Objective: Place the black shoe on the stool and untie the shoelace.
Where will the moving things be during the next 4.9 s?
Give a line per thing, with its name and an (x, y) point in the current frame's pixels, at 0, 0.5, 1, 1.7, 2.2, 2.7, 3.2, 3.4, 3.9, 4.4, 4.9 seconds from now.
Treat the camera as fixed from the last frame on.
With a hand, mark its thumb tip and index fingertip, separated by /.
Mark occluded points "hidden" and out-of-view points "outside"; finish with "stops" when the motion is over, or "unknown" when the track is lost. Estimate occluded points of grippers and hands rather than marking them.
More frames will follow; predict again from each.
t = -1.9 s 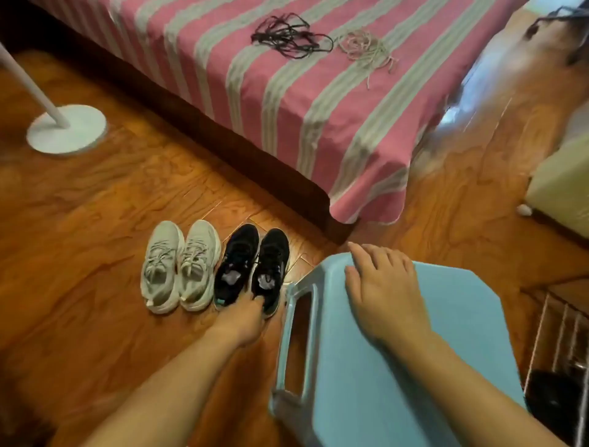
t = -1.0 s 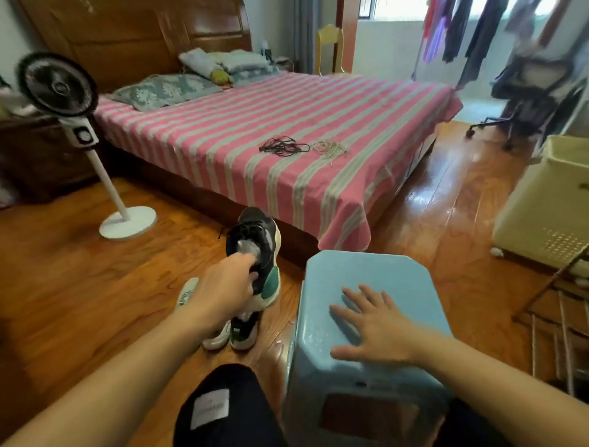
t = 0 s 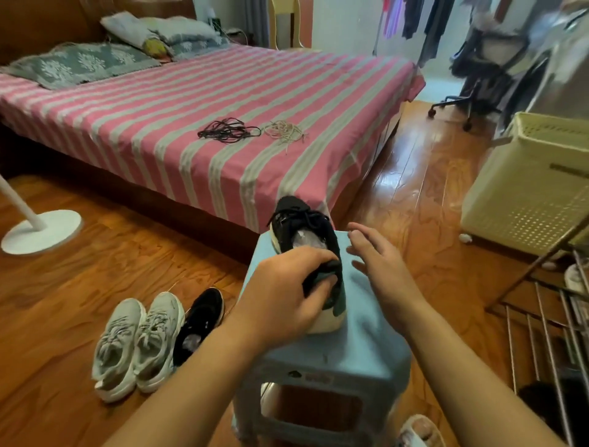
black sneaker: (308, 258) (325, 275) (316, 286) (312, 291) (318, 291) (316, 291) (317, 291) (320, 293) (325, 299) (287, 318) (284, 304)
black shoelace: (299, 218) (322, 229) (316, 245) (316, 229) (312, 230) (309, 225) (291, 237) (294, 246) (318, 258) (302, 273) (294, 248)
left hand: (331, 278)/(337, 261) (310, 246)/(314, 225) (302, 244)/(318, 225) (312, 224)/(312, 226) (286, 208)/(285, 212) (297, 205)/(297, 205) (154, 184)/(152, 183) (178, 207)/(177, 208) (303, 308)/(290, 266) (283, 247)/(290, 237) (264, 208)/(270, 213)
right hand: (350, 233)/(345, 223) (336, 240)/(329, 213) (318, 228)/(312, 235) (307, 253)/(311, 224) (322, 267)/(323, 223) (303, 256)/(314, 236) (311, 267)/(320, 246) (312, 266)/(319, 244) (334, 214)/(343, 242) (316, 257)/(314, 251) (320, 235)/(317, 238)

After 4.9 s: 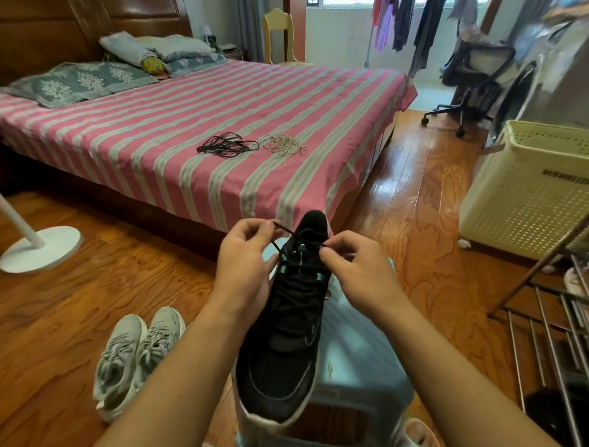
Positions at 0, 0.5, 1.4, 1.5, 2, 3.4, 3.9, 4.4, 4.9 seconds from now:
black sneaker: (290, 318) (292, 310) (314, 320) (329, 322) (328, 313) (329, 308) (342, 312) (341, 313) (335, 316)
black shoelace: (299, 263) (298, 278) (309, 294) (318, 301) (323, 281) (332, 296) (334, 286) (336, 283) (315, 294)
left hand: (268, 223)/(274, 228) (219, 287)/(207, 310) (289, 274)/(296, 257) (295, 281)/(300, 263) (303, 284)/(305, 268) (285, 295)/(286, 278) (297, 292)/(298, 275) stops
right hand: (323, 248)/(320, 251) (388, 259)/(380, 272) (322, 267)/(323, 267) (324, 264)/(326, 265) (323, 255)/(325, 270) (393, 253)/(382, 251) (365, 249)/(357, 244) (363, 234)/(357, 235) (331, 271)/(327, 271)

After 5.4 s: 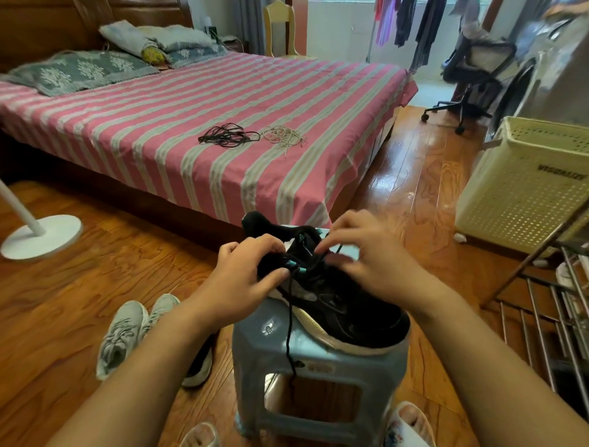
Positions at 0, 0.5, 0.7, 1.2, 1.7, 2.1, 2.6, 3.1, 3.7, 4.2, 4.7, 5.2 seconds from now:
black sneaker: (327, 290) (330, 286) (327, 292) (328, 290) (326, 287) (314, 280) (310, 282) (310, 277) (305, 272) (311, 283) (309, 290) (308, 292)
black shoelace: (318, 265) (323, 261) (321, 269) (326, 265) (323, 262) (323, 264) (316, 257) (324, 254) (334, 243) (321, 274) (305, 272) (306, 277)
left hand: (288, 269)/(287, 254) (291, 266)/(297, 256) (290, 266)/(294, 254) (291, 268)/(297, 256) (289, 275)/(302, 248) (269, 261)/(281, 243) (280, 262)/(290, 239) (288, 266)/(296, 231) (275, 259)/(281, 222) (264, 263)/(279, 256) (285, 255)/(292, 242) (276, 257)/(283, 246)
right hand: (328, 256)/(319, 249) (337, 251)/(327, 236) (326, 267)/(322, 262) (339, 254)/(340, 253) (334, 257)/(328, 255) (380, 235)/(370, 222) (309, 233)/(327, 244) (326, 253)/(331, 260) (428, 221)/(402, 204) (402, 227)/(386, 246) (302, 264)/(298, 263) (312, 294)/(335, 301)

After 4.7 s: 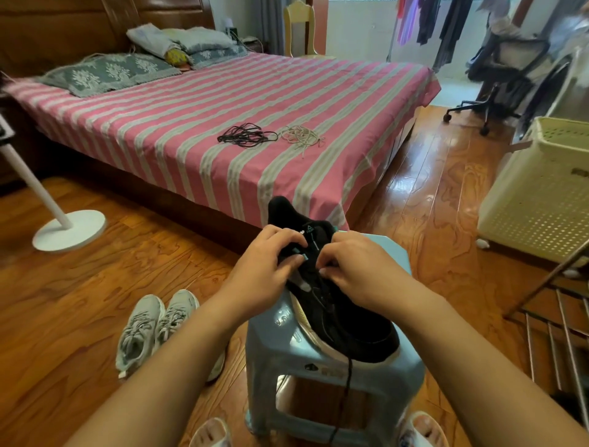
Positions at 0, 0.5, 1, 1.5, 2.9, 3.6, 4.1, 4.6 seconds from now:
black sneaker: (324, 293) (323, 295) (327, 293) (327, 294) (312, 301) (323, 300) stops
black shoelace: (320, 275) (322, 281) (324, 277) (324, 279) (311, 288) (321, 288) (327, 286) (321, 287)
left hand: (300, 257)/(308, 244) (292, 258)/(299, 247) (290, 263)/(298, 252) (286, 264)/(294, 255) (293, 284)/(292, 293) (298, 294)/(280, 307) (314, 289)/(302, 286) (301, 261)/(306, 259)
right hand: (318, 267)/(313, 265) (329, 298)/(352, 306) (343, 263)/(333, 255) (342, 263)/(340, 264) (326, 276)/(324, 272) (337, 265)/(336, 266) (354, 268)/(340, 272) (334, 276)/(338, 279)

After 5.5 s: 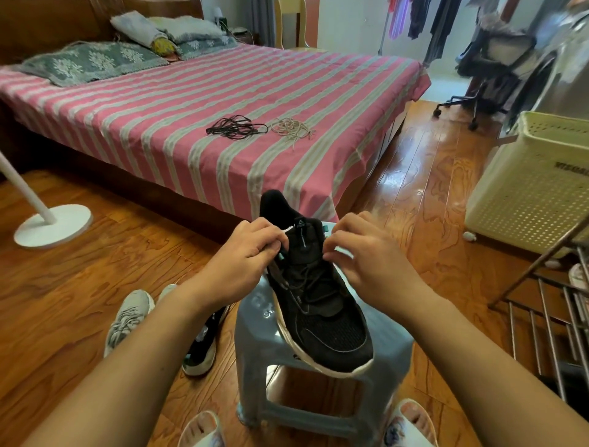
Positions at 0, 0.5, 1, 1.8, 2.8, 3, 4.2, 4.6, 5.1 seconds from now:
black sneaker: (315, 290) (317, 284) (318, 283) (319, 287) (321, 276) (318, 277) (334, 281) (323, 271) (318, 270)
black shoelace: (311, 275) (316, 270) (318, 265) (323, 269) (336, 257) (322, 263) (345, 263) (340, 249) (333, 249)
left hand: (279, 240)/(290, 252) (280, 240)/(291, 251) (276, 240)/(286, 251) (285, 240)/(291, 251) (282, 240)/(289, 253) (279, 240)/(288, 253) (297, 242)/(301, 256) (292, 240)/(294, 247) (286, 258)/(290, 247)
right hand: (327, 252)/(329, 251) (331, 249)/(329, 252) (348, 242)/(348, 245) (340, 248)/(341, 248) (433, 242)/(428, 243) (340, 246)/(332, 232) (362, 231)/(363, 233) (377, 215)/(372, 219) (366, 215)/(363, 217)

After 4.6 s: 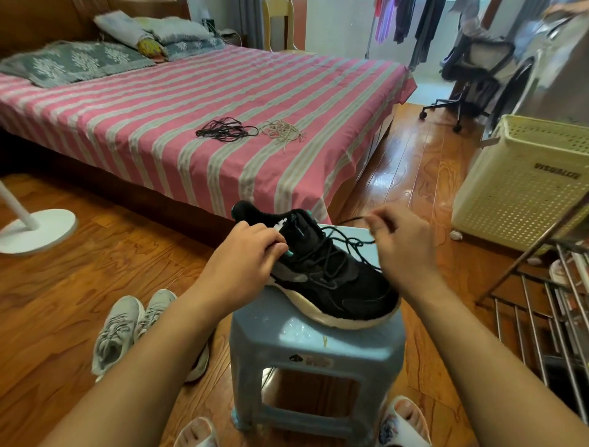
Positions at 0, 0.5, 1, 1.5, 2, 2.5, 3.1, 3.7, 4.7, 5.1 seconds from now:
black sneaker: (318, 272) (313, 271) (304, 272) (313, 276) (309, 285) (304, 277) (304, 275) (303, 276) (304, 280) (308, 279)
black shoelace: (333, 251) (327, 250) (313, 253) (329, 258) (321, 272) (323, 254) (319, 256) (321, 256) (320, 255) (335, 249)
left hand: (286, 242)/(288, 249) (281, 260)/(284, 249) (286, 250)/(289, 253) (281, 254)/(284, 256) (277, 258)/(280, 259) (294, 271)/(295, 257) (294, 265)/(291, 250) (291, 242)/(292, 216) stops
right hand: (369, 216)/(365, 220) (358, 216)/(355, 218) (305, 260)/(312, 268) (379, 212)/(364, 205) (424, 247)/(419, 241) (316, 257)/(325, 259) (315, 264)/(317, 274) (322, 262)/(322, 274) (313, 233)/(324, 251) (361, 208)/(360, 226)

